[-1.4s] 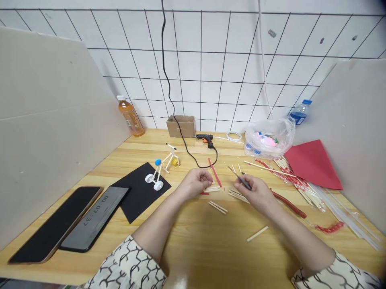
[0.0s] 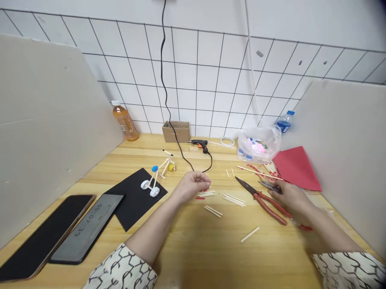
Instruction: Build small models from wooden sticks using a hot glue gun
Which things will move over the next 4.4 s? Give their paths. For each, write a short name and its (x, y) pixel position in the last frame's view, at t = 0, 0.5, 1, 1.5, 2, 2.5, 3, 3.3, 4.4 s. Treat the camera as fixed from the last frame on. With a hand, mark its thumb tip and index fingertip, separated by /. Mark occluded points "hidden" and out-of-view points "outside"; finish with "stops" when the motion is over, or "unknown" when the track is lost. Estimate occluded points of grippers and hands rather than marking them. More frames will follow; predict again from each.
long red strip: (245, 183) (273, 196) stops
small red snippet: hidden hidden (192, 181) (197, 185) (199, 187) hidden hidden hidden hidden
short wooden stick: (250, 234) (250, 234) (250, 234) (250, 234) (247, 234) (235, 198) (229, 193) (231, 221) (231, 221)
left hand: (213, 185)/(210, 183) (207, 180)/(205, 179) (195, 175)/(193, 175) (200, 179)/(198, 179) (202, 181)/(200, 180) (204, 182)/(201, 181) stops
right hand: (270, 189)/(270, 188) (236, 196)/(236, 198) (238, 175)/(236, 177) (243, 200)/(242, 202) (253, 230)/(254, 236) (244, 203)/(243, 204) (237, 195)/(239, 198) stops

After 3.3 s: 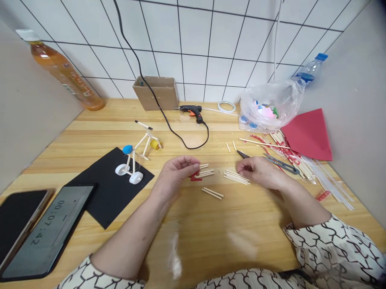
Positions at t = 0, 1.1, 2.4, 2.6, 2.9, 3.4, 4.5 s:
left hand: (202, 166)/(198, 164) (203, 166)/(199, 165) (211, 175)/(207, 173) (210, 174)/(207, 173) (209, 181)/(210, 182) (202, 184)/(206, 188) (215, 179)/(216, 179)

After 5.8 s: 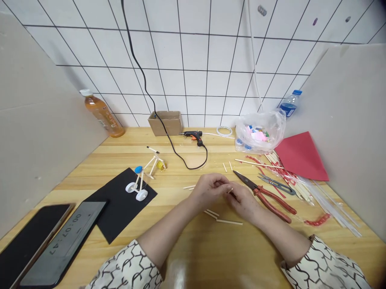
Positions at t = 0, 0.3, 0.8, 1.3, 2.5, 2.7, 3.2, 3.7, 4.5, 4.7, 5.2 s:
short wooden stick: (230, 222) (230, 222) (230, 222) (230, 222) (230, 222) (230, 222) (230, 222) (230, 222) (226, 227) (220, 213) (212, 192)
bunch of short wooden sticks: (231, 190) (230, 190) (227, 188) (225, 187) hidden hidden (236, 199) (240, 201) (242, 199) stops
left hand: (233, 187)/(233, 190) (232, 188)/(232, 190) (231, 186)/(232, 191) (229, 182)/(229, 190) (232, 186)/(229, 187) (232, 186)/(229, 186) (223, 187)/(221, 188) (201, 200)/(201, 201) (194, 211)/(197, 215) (204, 201)/(202, 203) (208, 187)/(206, 187)
right hand: (225, 192)/(218, 192) (224, 192)/(216, 192) (225, 192)/(224, 197) (224, 189)/(223, 195) (223, 191)/(219, 193) (223, 191)/(219, 194) (253, 205)/(249, 213) (248, 204)/(251, 211) (235, 224)/(237, 232) (226, 216)/(229, 223) (215, 195)/(217, 200)

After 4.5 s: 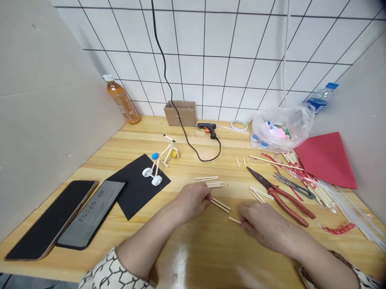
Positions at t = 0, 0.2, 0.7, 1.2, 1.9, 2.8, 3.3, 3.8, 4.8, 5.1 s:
small red snippet: hidden hidden (221, 177) (217, 177) (219, 180) (210, 186) (204, 194) (202, 193) stops
short wooden stick: (238, 222) (233, 207) (228, 185) (224, 186) (225, 187) (219, 202) (208, 212) (205, 211) (203, 207) (205, 205)
stick tricycle model with bottle-cap wheels: (160, 159) (160, 159) (160, 159) (160, 159) (160, 159) (160, 159) (162, 157) (156, 144) (152, 124) (154, 124)
left hand: (206, 202)/(209, 205) (218, 193)/(216, 195) (226, 180)/(222, 180) (221, 179)/(218, 178) (223, 182)/(221, 181) (217, 188)/(213, 189) (208, 196)/(204, 197) (204, 196)/(203, 197) (199, 197)/(202, 196) (201, 191)/(201, 193)
right hand: (248, 220)/(249, 227) (240, 211)/(242, 218) (232, 189)/(233, 194) (228, 189)/(228, 194) (228, 189)/(228, 193) (213, 161)/(215, 162) (177, 152)/(181, 153) (168, 138)/(170, 142) (160, 123)/(162, 125) (179, 140)/(183, 143)

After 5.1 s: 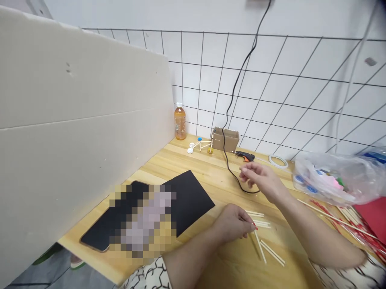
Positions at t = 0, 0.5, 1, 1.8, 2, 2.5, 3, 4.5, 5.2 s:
small red snippet: (255, 227) (276, 222) (271, 219) (271, 223) (271, 224) (264, 217) (256, 209) (264, 215) (266, 216)
short wooden stick: (261, 246) (288, 241) (276, 228) (275, 230) (274, 229) (278, 238) (269, 225) (265, 220) (267, 221)
black and orange hot glue gun: (246, 157) (246, 157) (246, 157) (246, 157) (246, 157) (246, 157) (248, 157) (262, 163) (262, 163)
left hand: (257, 228)/(254, 230) (283, 224)/(274, 223) (278, 223)/(269, 223) (280, 227)/(273, 229) (280, 226)/(271, 227) (272, 220)/(263, 221) (261, 209)/(258, 212) (270, 217)/(265, 219) (272, 219)/(267, 221)
right hand: (241, 169)/(242, 172) (286, 224)/(278, 224) (277, 230)/(273, 231) (275, 229)/(274, 238) (272, 229)/(271, 237) (264, 167)/(265, 171) (250, 169)/(252, 172) (264, 223)/(265, 215) (267, 219)/(265, 216)

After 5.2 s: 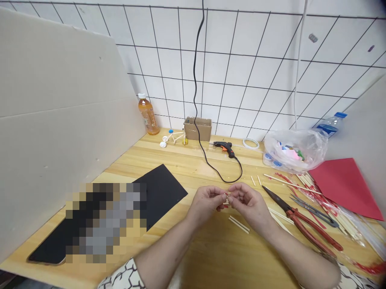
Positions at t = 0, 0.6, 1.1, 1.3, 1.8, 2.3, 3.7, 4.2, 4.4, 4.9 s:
small red snippet: (228, 194) (226, 196) (226, 195) (226, 194) (227, 193) (227, 193) (221, 188) (218, 186) (221, 188) (221, 187)
black and orange hot glue gun: (224, 146) (224, 146) (224, 146) (224, 146) (224, 146) (224, 146) hidden (249, 143) (251, 142) (239, 144)
left hand: (232, 196)/(230, 198) (230, 196)/(229, 198) (231, 196)/(229, 196) (232, 196)/(229, 196) (230, 195)/(229, 197) (229, 195)/(229, 197) (224, 188)/(221, 192) stops

